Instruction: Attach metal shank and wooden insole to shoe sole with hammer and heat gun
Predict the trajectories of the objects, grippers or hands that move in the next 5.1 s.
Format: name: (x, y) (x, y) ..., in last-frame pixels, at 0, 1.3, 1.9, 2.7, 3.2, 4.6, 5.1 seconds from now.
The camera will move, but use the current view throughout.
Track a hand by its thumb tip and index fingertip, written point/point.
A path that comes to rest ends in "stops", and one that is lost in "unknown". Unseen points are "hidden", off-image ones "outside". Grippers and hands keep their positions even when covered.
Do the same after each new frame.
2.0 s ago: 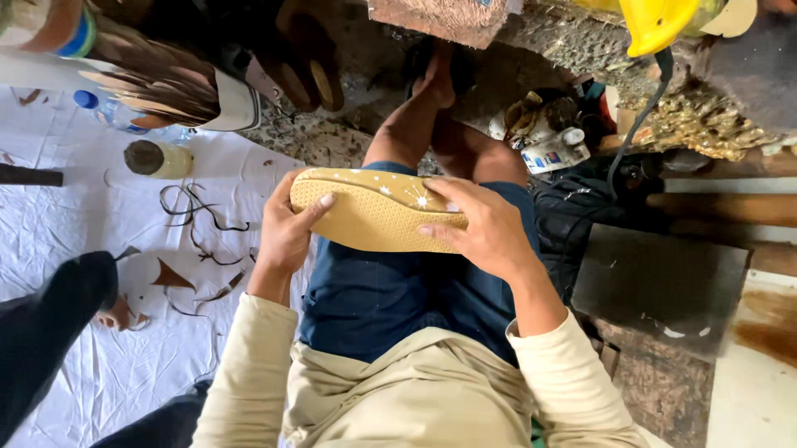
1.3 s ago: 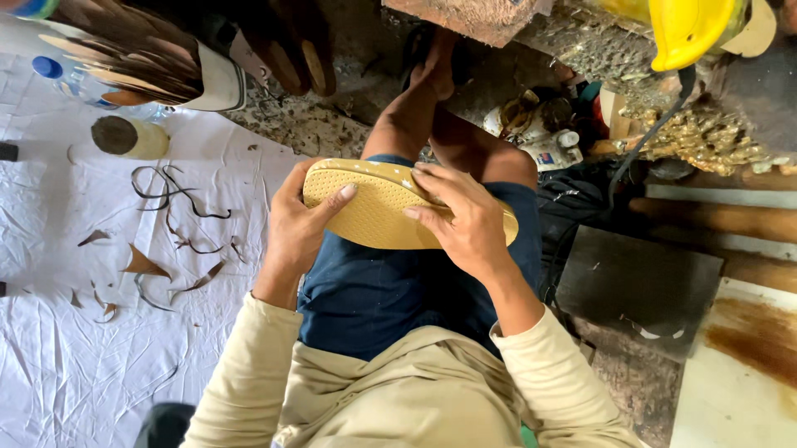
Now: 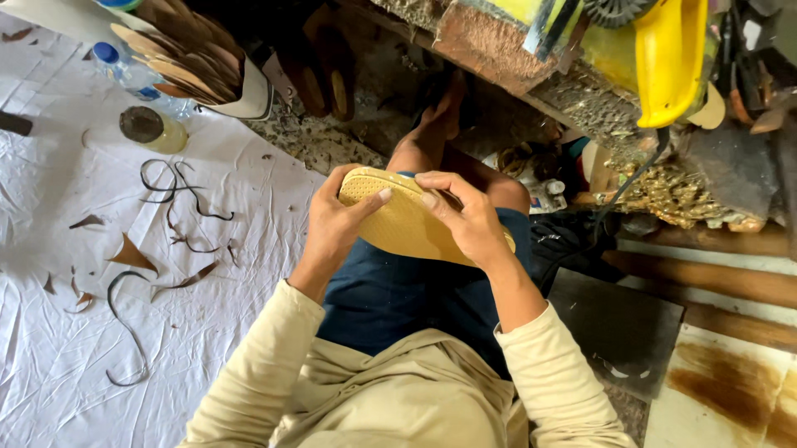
tan star-patterned slipper on wooden last: (411, 220) (406, 218) (408, 217) (453, 242) (466, 242) (474, 233) (474, 230)
metal cobbler's hammer: (782, 139) (782, 139) (782, 139) outside hidden (513, 299) (529, 291)
left hand: (392, 194)/(370, 169) (369, 169)/(371, 155) (377, 160)/(372, 151) (428, 148)/(462, 167) (446, 171)/(465, 196) (454, 190)/(459, 212) (454, 182)/(459, 205)
right hand: (419, 198)/(417, 185) (430, 216)/(430, 178) (428, 202)/(429, 179) (785, 153)/(796, 128) unknown

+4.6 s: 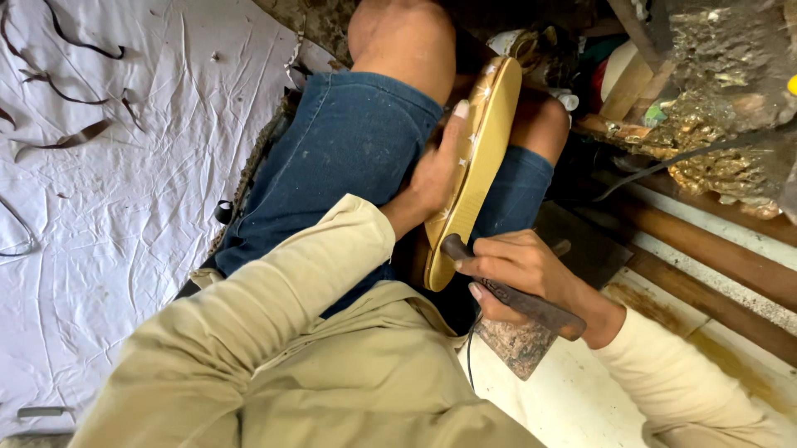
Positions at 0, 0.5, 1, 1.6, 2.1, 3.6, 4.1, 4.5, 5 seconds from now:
tan star-patterned slipper on wooden last: (473, 172) (479, 178) (481, 168) (477, 176) (477, 177) (487, 193) (486, 197) (485, 197) (483, 204)
metal cobbler's hammer: (511, 296) (537, 287) (551, 236) (548, 288) (581, 234) (730, 221) (736, 230) (737, 184) outside
left hand: (466, 112)/(456, 131) (475, 111)/(464, 129) (470, 107)/(471, 121) (487, 92)/(481, 104) (484, 95)/(474, 102) (578, 55)/(535, 117) (582, 59)/(537, 121) (577, 54)/(541, 125) (576, 73)/(537, 130)
right hand: (474, 280)/(455, 272) (500, 262)/(486, 242) (494, 232)/(479, 220) (484, 247)/(468, 235) (520, 197)/(507, 180) (576, 196)/(550, 176) (586, 191)/(560, 170) (610, 159)/(583, 139) (622, 117)/(582, 108)

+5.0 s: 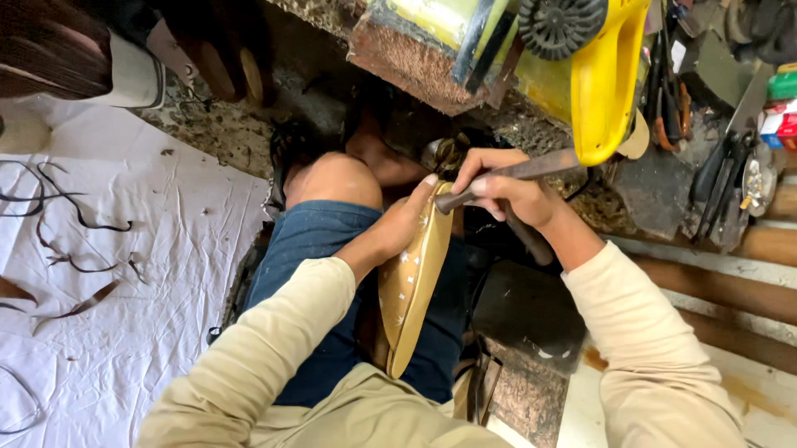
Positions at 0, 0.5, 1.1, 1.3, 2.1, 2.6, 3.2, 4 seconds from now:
tan star-patterned slipper on wooden last: (415, 276) (407, 281) (436, 305) (460, 331) (448, 370) (450, 381) (451, 388) (449, 370)
metal cobbler's hammer: (508, 178) (515, 293) (546, 340) (549, 386) (562, 373) (561, 422) (565, 432) outside
left hand: (440, 176)/(444, 213) (432, 190)/(443, 195) (445, 243)/(477, 226) (465, 287)/(500, 272) (466, 312)/(501, 330) (472, 337)/(504, 355) (472, 338)/(499, 351) (478, 315)/(499, 333)
right hand: (475, 196)/(455, 195) (504, 281)/(475, 258) (543, 330)/(507, 311) (548, 374)/(526, 360) (554, 378)/(511, 355) (541, 412)/(508, 381) (541, 417)/(509, 384) (526, 445)/(495, 411)

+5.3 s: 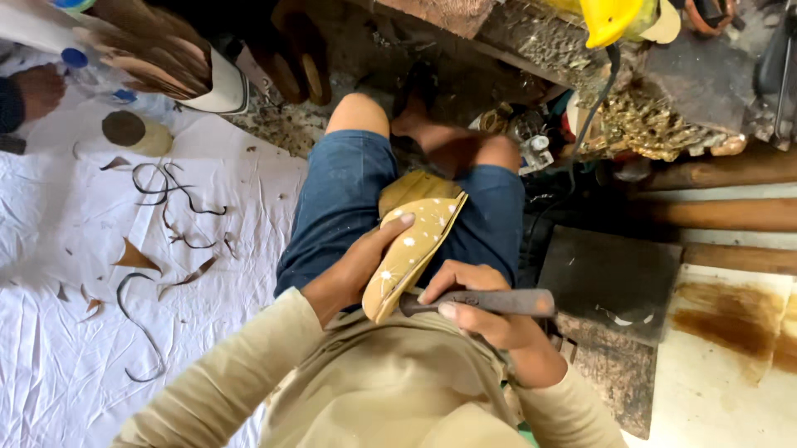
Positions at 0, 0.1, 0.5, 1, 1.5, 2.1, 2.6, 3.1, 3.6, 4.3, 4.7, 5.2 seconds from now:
tan star-patterned slipper on wooden last: (415, 239) (419, 226) (432, 189) (435, 184) (435, 184) (434, 181) (432, 186) (435, 186) (438, 212) (442, 193) (445, 195) (444, 187)
metal cobbler's hammer: (479, 302) (485, 305) (506, 287) (491, 287) (499, 271) (498, 239) (498, 258) (508, 218) (516, 268) (507, 206) (527, 240) (511, 220)
left hand: (419, 214)/(422, 236) (415, 213)/(427, 235) (420, 178)/(436, 192) (438, 171)/(432, 187) (441, 182)/(437, 197) (439, 171)/(434, 191) (438, 173)/(432, 189) (443, 174)/(439, 195) (440, 209)/(431, 212) (449, 186)/(438, 206) (443, 185)/(419, 192) (467, 165)/(425, 163)
right hand: (445, 302)/(426, 296) (452, 304)/(434, 295) (480, 274)/(467, 262) (456, 284)/(442, 272) (476, 262)/(463, 251) (469, 236)/(456, 232) (466, 242)/(449, 236) (486, 205)/(468, 203) (489, 261)/(486, 233) (476, 202)/(458, 205) (504, 231)/(492, 221) (479, 213)/(468, 207)

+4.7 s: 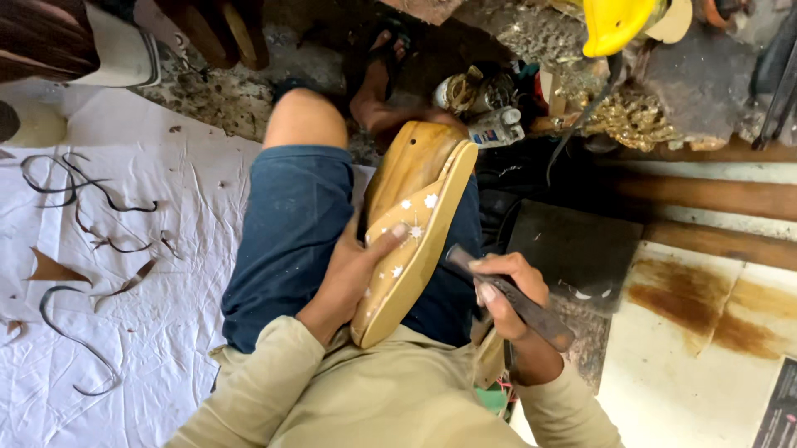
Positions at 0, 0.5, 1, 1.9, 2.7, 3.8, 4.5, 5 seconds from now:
metal cobbler's hammer: (508, 296) (487, 274) (475, 289) (466, 326) (510, 251) (507, 192) (513, 215) (519, 147)
left hand: (412, 227)/(382, 216) (440, 209)/(387, 181) (432, 206)/(381, 181) (438, 212)/(397, 194) (432, 184)/(398, 158) (445, 180)/(401, 137) (448, 212)/(401, 136) (447, 195)/(400, 131)
right hand: (483, 286)/(468, 267) (454, 269)/(441, 256) (459, 270)/(442, 257) (426, 302)/(413, 293) (473, 238)/(465, 216) (485, 206)/(466, 196) (477, 216)/(466, 192) (481, 173)/(463, 167)

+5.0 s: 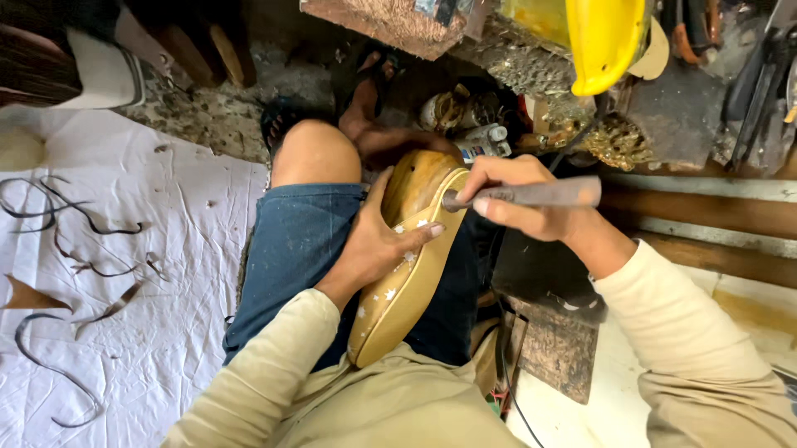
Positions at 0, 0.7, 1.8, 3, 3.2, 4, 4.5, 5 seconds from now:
tan star-patterned slipper on wooden last: (406, 258) (410, 259) (416, 234) (355, 305) (360, 290) (368, 285) (360, 291) (329, 278)
metal cobbler's hammer: (521, 195) (542, 192) (756, 54) (769, 96) (769, 96) (503, 313) (456, 318) (472, 325)
left hand: (445, 226)/(397, 160) (449, 232)/(401, 163) (438, 258)/(373, 148) (239, 198)/(322, 211) (276, 178)/(332, 195) (380, 267)/(326, 212) (376, 274)/(325, 218) (355, 291)/(311, 243)
right hand: (479, 208)/(461, 200) (492, 186)/(473, 180) (700, 61)/(747, 15) (592, 186)/(620, 143) (689, 81)/(715, 39) (484, 292)/(461, 254) (393, 303)/(368, 273) (446, 301)/(414, 269)

